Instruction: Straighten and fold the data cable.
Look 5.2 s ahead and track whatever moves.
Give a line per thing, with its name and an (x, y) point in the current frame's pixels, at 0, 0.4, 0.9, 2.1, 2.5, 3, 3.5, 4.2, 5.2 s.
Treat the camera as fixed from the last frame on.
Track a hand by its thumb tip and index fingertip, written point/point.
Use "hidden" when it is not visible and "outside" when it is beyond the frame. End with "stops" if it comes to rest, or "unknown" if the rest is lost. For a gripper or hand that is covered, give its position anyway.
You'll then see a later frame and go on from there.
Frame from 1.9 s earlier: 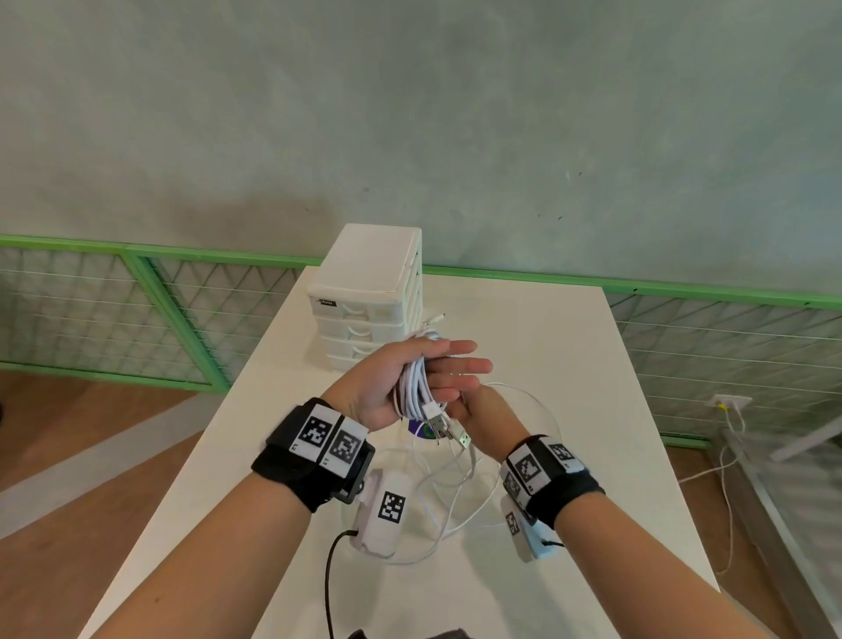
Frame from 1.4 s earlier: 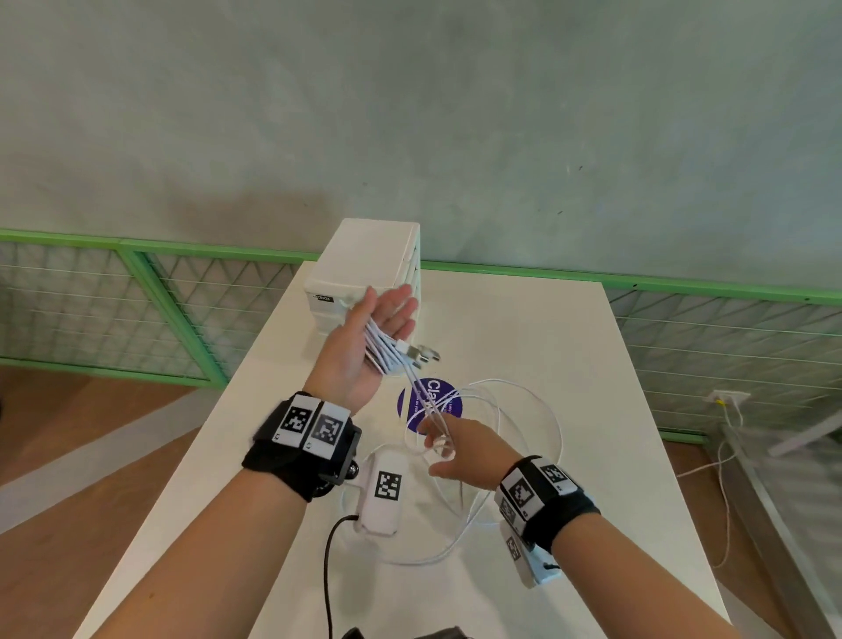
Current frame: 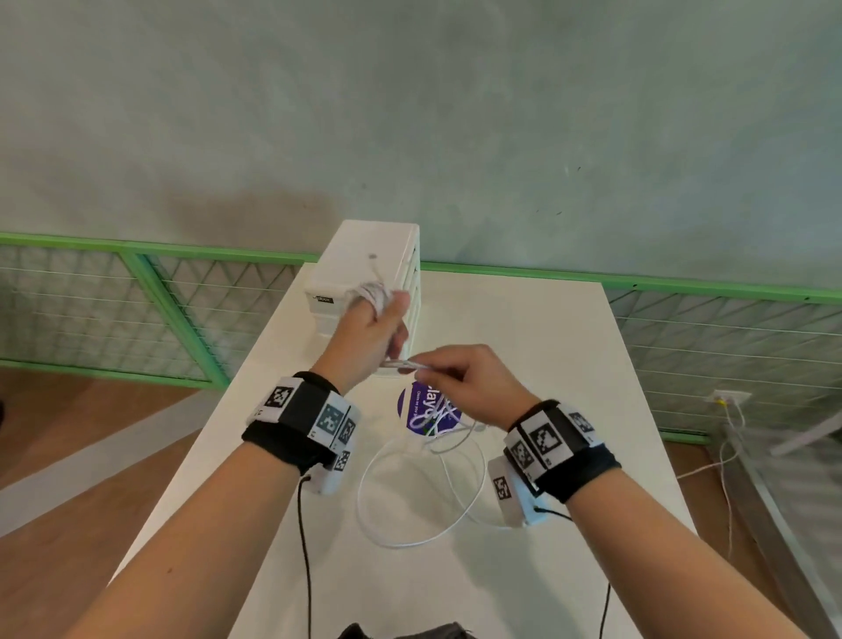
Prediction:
white data cable: (374, 306) (397, 328) (397, 320) (389, 348) (382, 346) (402, 363) (367, 360) (366, 356) (369, 372)
left hand: (406, 292)/(414, 322) (434, 340)/(412, 350) (373, 286)/(376, 302) (381, 323)/(375, 345) (390, 329)/(392, 350) (337, 305)/(367, 329) (378, 344)/(390, 337) (386, 338)/(375, 321) (327, 326)/(298, 336)
right hand: (414, 371)/(400, 364) (450, 354)/(456, 340) (522, 344)/(510, 352) (541, 384)/(538, 355) (450, 376)/(435, 369) (537, 368)/(524, 366) (489, 346)/(494, 355) (491, 384)/(476, 374) (552, 396)/(539, 395)

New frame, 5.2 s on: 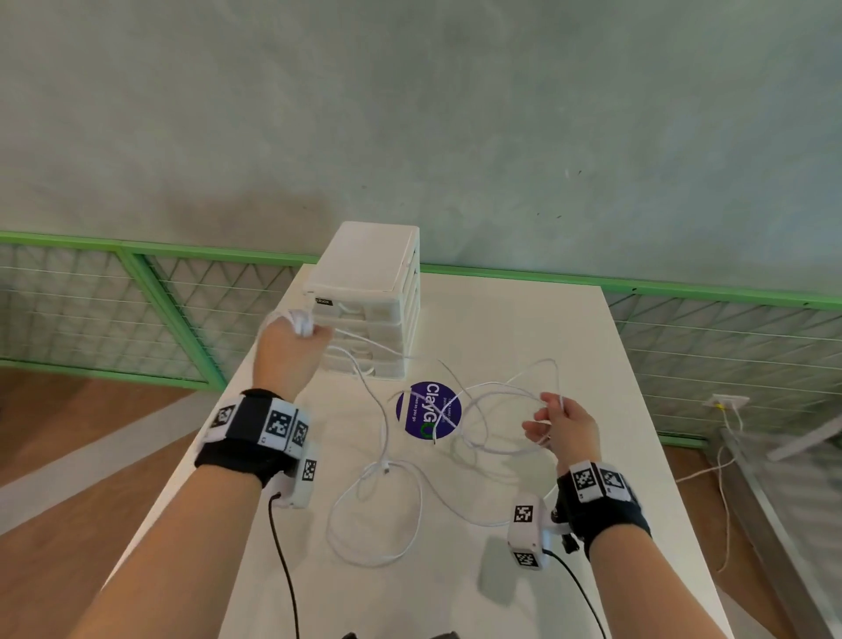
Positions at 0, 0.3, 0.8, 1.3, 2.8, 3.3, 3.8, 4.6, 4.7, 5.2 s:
white data cable: (368, 375) (407, 383) (402, 375) (400, 368) (387, 374) (395, 373) (380, 390) (426, 360) (435, 345) (393, 315)
left hand: (326, 329)/(296, 339) (423, 393)/(403, 373) (413, 370)/(408, 390) (413, 366)/(417, 380) (379, 362)/(384, 375) (405, 359)/(411, 376) (383, 347)/(372, 363) (454, 376)/(426, 392) (463, 353)/(435, 378) (337, 229)/(378, 253)
right hand: (552, 401)/(538, 399) (511, 343)/(492, 341) (498, 332)/(472, 328) (488, 348)/(468, 327) (546, 381)/(568, 375) (433, 409)/(426, 384) (535, 379)/(545, 381) (470, 320)/(477, 319) (474, 324)/(472, 326) (416, 393)/(412, 390)

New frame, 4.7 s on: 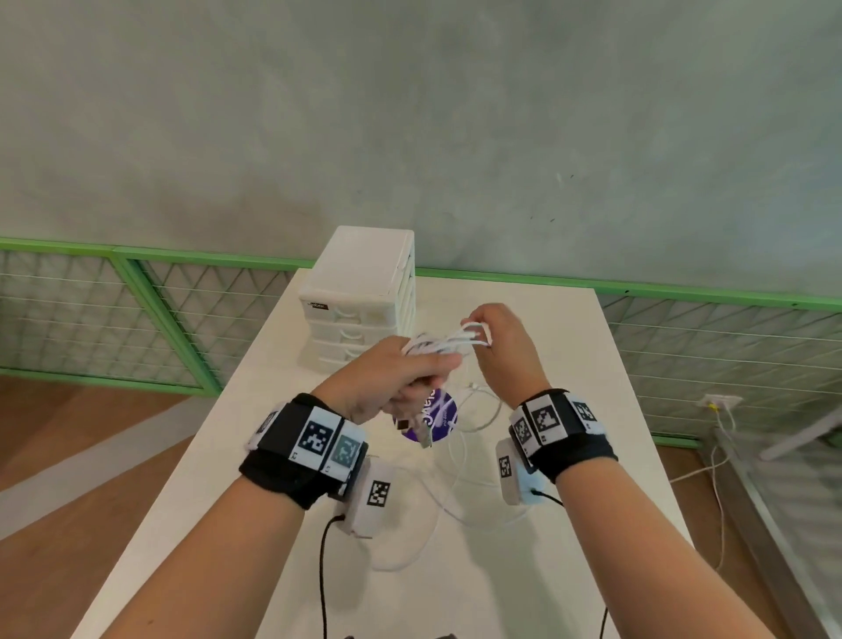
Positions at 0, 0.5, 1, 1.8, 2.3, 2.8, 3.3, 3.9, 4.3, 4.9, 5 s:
white data cable: (432, 348) (390, 318) (318, 292) (412, 356) (449, 375) (368, 303) (366, 333) (408, 359) (403, 327) (333, 305) (360, 328)
left hand: (459, 356)/(431, 381) (333, 234)/(374, 258) (354, 289)/(368, 296) (420, 301)/(449, 307) (465, 336)/(508, 355) (348, 247)/(370, 248) (401, 343)/(399, 354) (422, 317)/(447, 383) (392, 255)/(440, 272) (380, 311)/(374, 316) (383, 319)/(390, 351)
right hand: (470, 327)/(468, 329) (412, 396)/(409, 393) (417, 371)/(399, 372) (408, 375)/(431, 293) (474, 326)/(444, 327) (407, 412)/(394, 407) (430, 358)/(411, 363) (463, 328)/(441, 322) (417, 384)/(407, 392) (410, 361)/(404, 372) (414, 341)/(408, 347)

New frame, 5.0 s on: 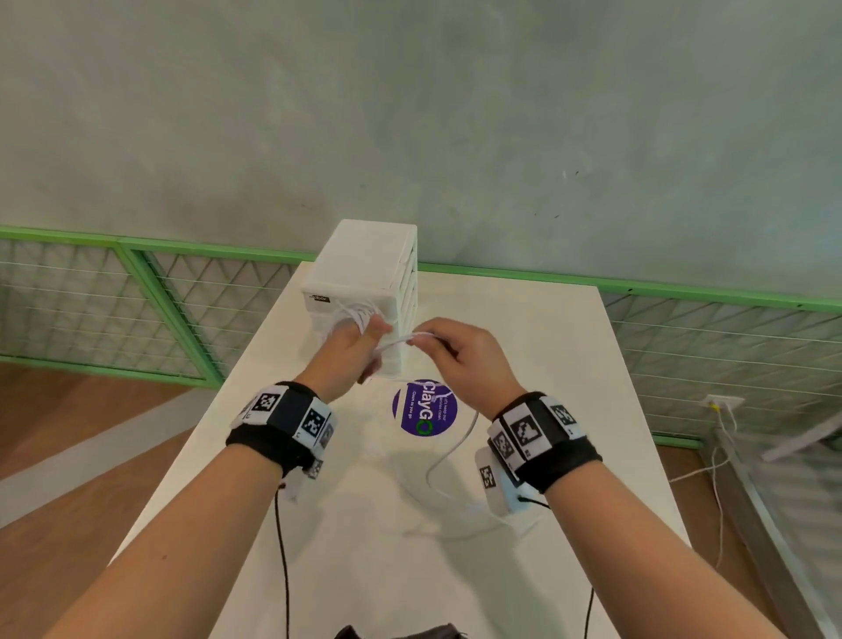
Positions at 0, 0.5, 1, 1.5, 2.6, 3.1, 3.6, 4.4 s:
white data cable: (360, 320) (418, 332) (341, 271) (386, 330) (353, 268) (399, 341) (433, 330) (327, 287)
left hand: (383, 312)/(390, 344) (418, 290)/(444, 343) (347, 224)/(366, 239) (414, 320)/(402, 373) (372, 240)/(397, 243) (414, 312)/(430, 370) (451, 333)/(462, 355) (373, 281)/(371, 295)
right hand: (414, 334)/(407, 341) (446, 338)/(432, 310) (414, 385)/(395, 381) (409, 352)/(405, 353) (428, 397)/(416, 402) (415, 357)/(412, 360) (459, 335)/(448, 341) (419, 392)/(404, 384)

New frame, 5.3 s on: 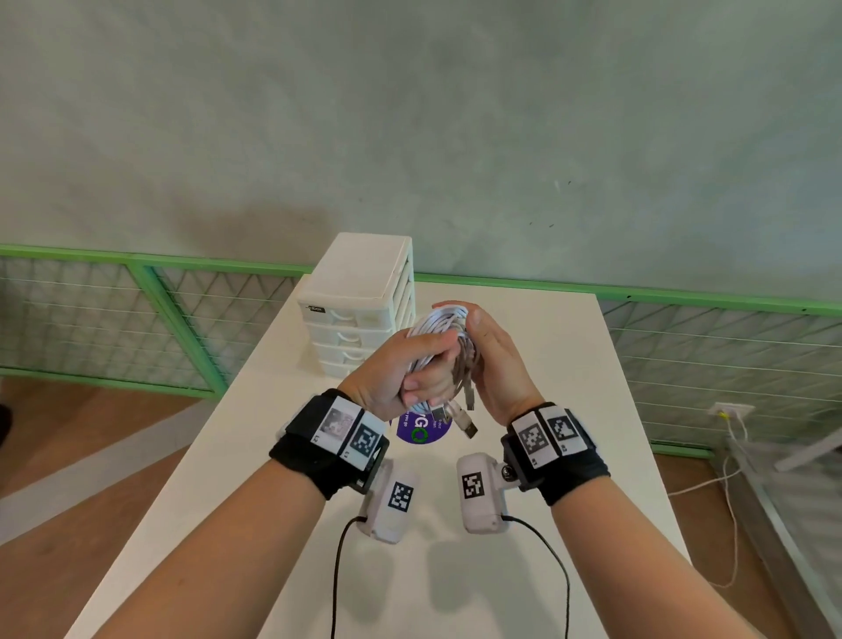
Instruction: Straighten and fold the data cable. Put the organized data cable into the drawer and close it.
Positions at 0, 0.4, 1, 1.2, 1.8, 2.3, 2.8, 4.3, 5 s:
white data cable: (445, 348) (480, 359) (457, 350) (414, 341) (358, 332) (355, 317) (353, 320) (318, 371) (323, 370)
translucent white plastic drawer: (339, 372) (339, 372) (339, 372) (339, 372) (339, 372) (358, 376) (358, 377) (333, 397) (347, 396)
left hand: (471, 336)/(454, 364) (489, 322)/(479, 346) (460, 322)/(458, 331) (437, 325)/(420, 340) (351, 355)/(348, 377) (357, 404)/(362, 381) (363, 410)/(359, 376) (321, 401)/(322, 389) (347, 405)/(343, 408)
right hand: (469, 305)/(432, 311) (490, 299)/(471, 312) (484, 307)/(456, 308) (456, 309)/(431, 324) (390, 301)/(389, 302) (373, 307)/(376, 292) (375, 307)/(377, 295) (359, 350)/(360, 366) (363, 384)/(367, 380)

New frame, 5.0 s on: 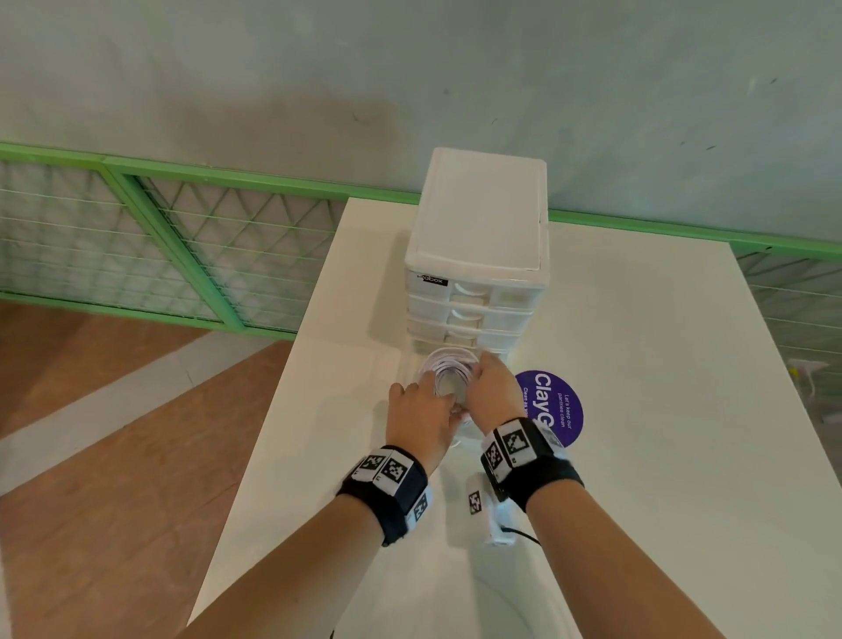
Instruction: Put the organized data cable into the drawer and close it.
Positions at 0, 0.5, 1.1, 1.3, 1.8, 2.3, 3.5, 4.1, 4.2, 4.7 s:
white data cable: (451, 373) (458, 382) (457, 385) (457, 385) (457, 385) (454, 371) (467, 360) (437, 356) (432, 355) hidden
translucent white plastic drawer: (451, 385) (451, 385) (454, 395) (455, 396) (458, 382) (458, 377) (465, 372) (465, 364) (466, 364) (466, 356)
left hand: (462, 405)/(449, 402) (472, 407)/(457, 361) (405, 332)/(421, 331) (405, 249)/(382, 237) (453, 251)/(411, 221) (455, 252)/(411, 224) (459, 255)/(414, 224) stops
right hand: (479, 374)/(477, 365) (479, 402)/(476, 358) (453, 441)/(475, 371) (454, 438)/(474, 373) (459, 412)/(479, 354) (483, 401)/(472, 361) (444, 384)/(433, 342) (455, 386)/(432, 366) (462, 385)/(447, 370) (467, 354)/(467, 376)

